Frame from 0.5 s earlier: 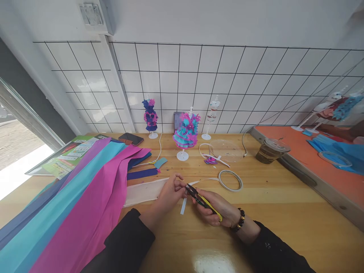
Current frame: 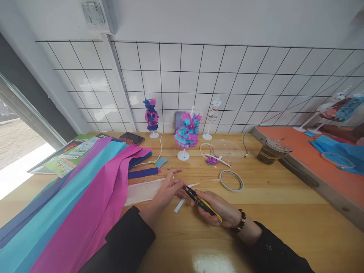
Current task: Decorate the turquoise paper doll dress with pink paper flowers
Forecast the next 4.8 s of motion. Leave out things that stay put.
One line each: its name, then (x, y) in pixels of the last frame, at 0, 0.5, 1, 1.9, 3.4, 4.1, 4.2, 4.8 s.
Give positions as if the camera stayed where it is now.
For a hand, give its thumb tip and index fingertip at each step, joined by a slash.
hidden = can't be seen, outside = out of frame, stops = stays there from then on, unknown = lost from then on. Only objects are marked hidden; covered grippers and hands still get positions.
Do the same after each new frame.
black and yellow thread snips: (202, 202) (192, 201) (189, 213) (192, 211) stops
white tape strip: (183, 199) (186, 193) (180, 195) (193, 172) stops
left hand: (185, 183)/(182, 172) (187, 189)/(184, 173) (180, 178)/(180, 169) (185, 188)/(189, 187) (191, 190)/(190, 178) (190, 189)/(188, 176) (190, 188)/(188, 176) (189, 186)/(182, 171)
right hand: (196, 189)/(191, 205) (189, 204)/(194, 210) (187, 221)/(183, 209) (200, 189)/(199, 187) (195, 190)/(193, 191) (195, 191)/(191, 188) (195, 191)/(190, 187) (196, 192)/(187, 187)

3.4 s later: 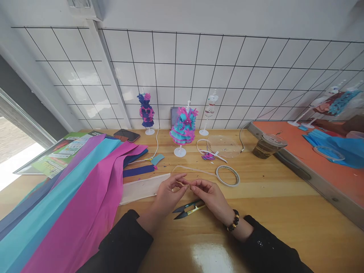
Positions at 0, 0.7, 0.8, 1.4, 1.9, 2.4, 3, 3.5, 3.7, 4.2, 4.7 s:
left hand: (188, 187)/(187, 174) (186, 185)/(185, 173) (187, 185)/(184, 173) (185, 183)/(178, 168) (187, 184)/(180, 168) (184, 181)/(180, 170) (187, 184)/(188, 177) (190, 186)/(189, 176) (191, 189)/(192, 177) (190, 188)/(195, 179) (185, 183)/(192, 178)
right hand: (192, 186)/(190, 187) (191, 188)/(187, 184) (191, 188)/(187, 184) (192, 189)/(184, 184) (192, 190)/(182, 183) (192, 190)/(185, 183) (192, 189)/(185, 186) (188, 194)/(185, 189) (189, 193)/(186, 190) (187, 198)/(184, 192) (188, 196)/(183, 190)

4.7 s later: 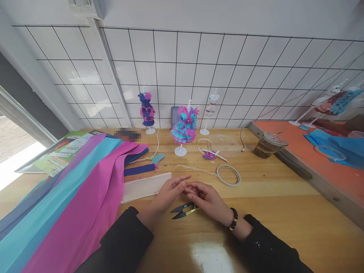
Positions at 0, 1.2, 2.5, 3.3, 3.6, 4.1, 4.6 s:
left hand: (186, 182)/(193, 177) (180, 176)/(187, 173) (175, 171)/(184, 169) (172, 169)/(183, 168) (172, 169)/(183, 168) (173, 171)/(184, 169) (175, 171)/(185, 169)
right hand: (189, 195)/(184, 189) (191, 190)/(188, 184) (194, 185)/(193, 186) (197, 185)/(188, 180) (196, 185)/(187, 179) (195, 184)/(192, 183) (194, 186)/(192, 189)

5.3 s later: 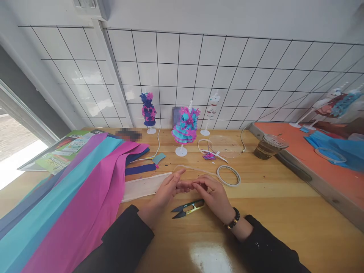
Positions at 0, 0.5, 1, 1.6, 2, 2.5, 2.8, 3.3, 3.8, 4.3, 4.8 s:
tiny pink paper flower: (193, 184) (191, 185) (192, 187) (190, 181) (190, 180) (191, 179) (190, 178) (192, 178) (193, 180) (193, 181) (200, 172)
left hand: (178, 174)/(185, 170) (191, 186)/(196, 188) (192, 189)/(191, 190) (186, 181)/(191, 184) (187, 183)/(192, 182) (187, 183)/(192, 179) (187, 185)/(192, 179) (187, 185)/(191, 179) (189, 187)/(193, 182) (191, 190)/(198, 185) (191, 155)/(192, 153)
right hand: (196, 185)/(192, 186) (193, 186)/(193, 188) (192, 188)/(194, 186) (196, 185)/(191, 185) (197, 186)/(188, 183) (197, 184)/(188, 179) (196, 187)/(186, 180) (197, 184)/(191, 178) (197, 183)/(192, 181) (196, 182)/(193, 184) (206, 171)/(199, 174)

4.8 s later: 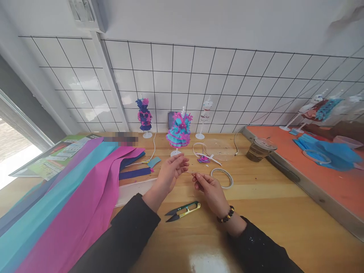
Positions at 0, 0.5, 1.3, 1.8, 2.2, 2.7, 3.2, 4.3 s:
tiny pink paper flower: (193, 174) (194, 171) (184, 134) stops
left hand: (184, 158)/(185, 157) (185, 138)/(182, 142) (182, 138)/(181, 143) stops
right hand: (198, 174)/(192, 177) (200, 171)/(194, 176) (191, 146)/(184, 134) (189, 145)/(183, 133) (189, 147)/(183, 135) stops

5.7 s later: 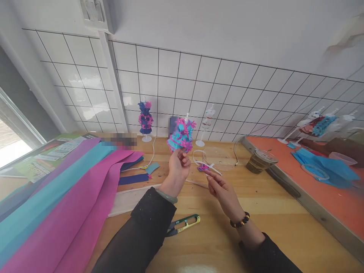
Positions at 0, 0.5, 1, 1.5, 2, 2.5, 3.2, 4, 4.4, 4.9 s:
white tape strip: (195, 183) (195, 183) (195, 183) (195, 183) (195, 183) (192, 179) (199, 184) (193, 195) (194, 194) (197, 187)
left hand: (182, 149)/(183, 151) (185, 159)/(183, 162) (175, 169)/(170, 186) (172, 168)/(172, 187) (174, 178)/(174, 168) (181, 183)/(189, 172) (193, 194)/(195, 179) (197, 191)/(191, 176) (194, 194)/(194, 178) (191, 194)/(197, 182)
right hand: (208, 177)/(203, 170) (200, 188)/(205, 196) (187, 242)/(184, 216) (207, 188)/(208, 185) (214, 190)/(213, 180) (197, 192)/(193, 198) (200, 190)/(195, 194) (199, 194)/(197, 195) (199, 196)/(196, 197) (200, 195)/(198, 198)

